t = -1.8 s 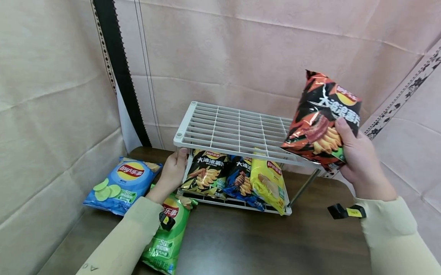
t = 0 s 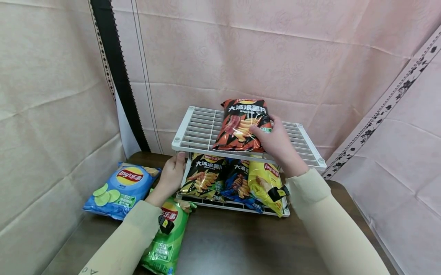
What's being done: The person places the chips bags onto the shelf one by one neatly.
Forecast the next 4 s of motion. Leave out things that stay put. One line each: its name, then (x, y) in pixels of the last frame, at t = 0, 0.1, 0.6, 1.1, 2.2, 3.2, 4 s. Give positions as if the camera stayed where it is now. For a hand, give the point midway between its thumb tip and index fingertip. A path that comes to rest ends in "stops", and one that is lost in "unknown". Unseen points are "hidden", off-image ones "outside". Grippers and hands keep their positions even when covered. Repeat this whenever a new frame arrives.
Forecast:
red and black chips bag: (243, 125) (240, 125) (254, 125) (268, 126) (286, 132) (296, 133) (290, 134)
right hand: (258, 118) (255, 118) (269, 118) (287, 117) (302, 119) (315, 119) (311, 128)

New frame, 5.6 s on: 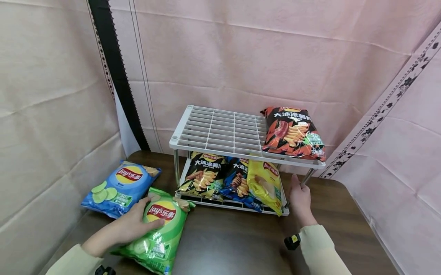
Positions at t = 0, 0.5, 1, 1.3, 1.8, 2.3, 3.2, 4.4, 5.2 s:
green Lay's chips bag: (156, 230) (160, 231) (161, 230) (161, 230) (161, 231) (161, 233) (176, 230) (200, 168) (219, 123)
left hand: (154, 208) (150, 213) (150, 213) (153, 213) (156, 215) (158, 218) (173, 211) (181, 154) (203, 110)

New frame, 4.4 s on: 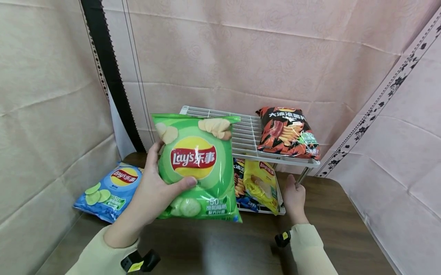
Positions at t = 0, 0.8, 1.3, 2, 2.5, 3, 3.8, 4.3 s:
green Lay's chips bag: (196, 168) (214, 123) (221, 119) (223, 122) (227, 124) (234, 125) stops
left hand: (176, 154) (198, 110) (205, 106) (212, 115) (218, 122) (221, 121) (178, 116) (139, 140)

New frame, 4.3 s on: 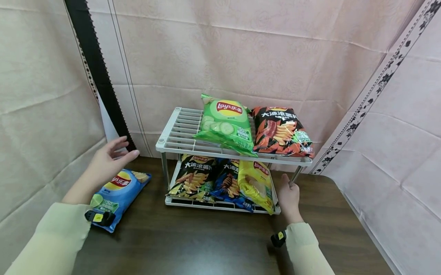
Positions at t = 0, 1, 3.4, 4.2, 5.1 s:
light blue Lay's chips bag: (114, 197) (113, 196) hidden (137, 123) (175, 117)
left hand: (129, 144) (109, 183) unknown

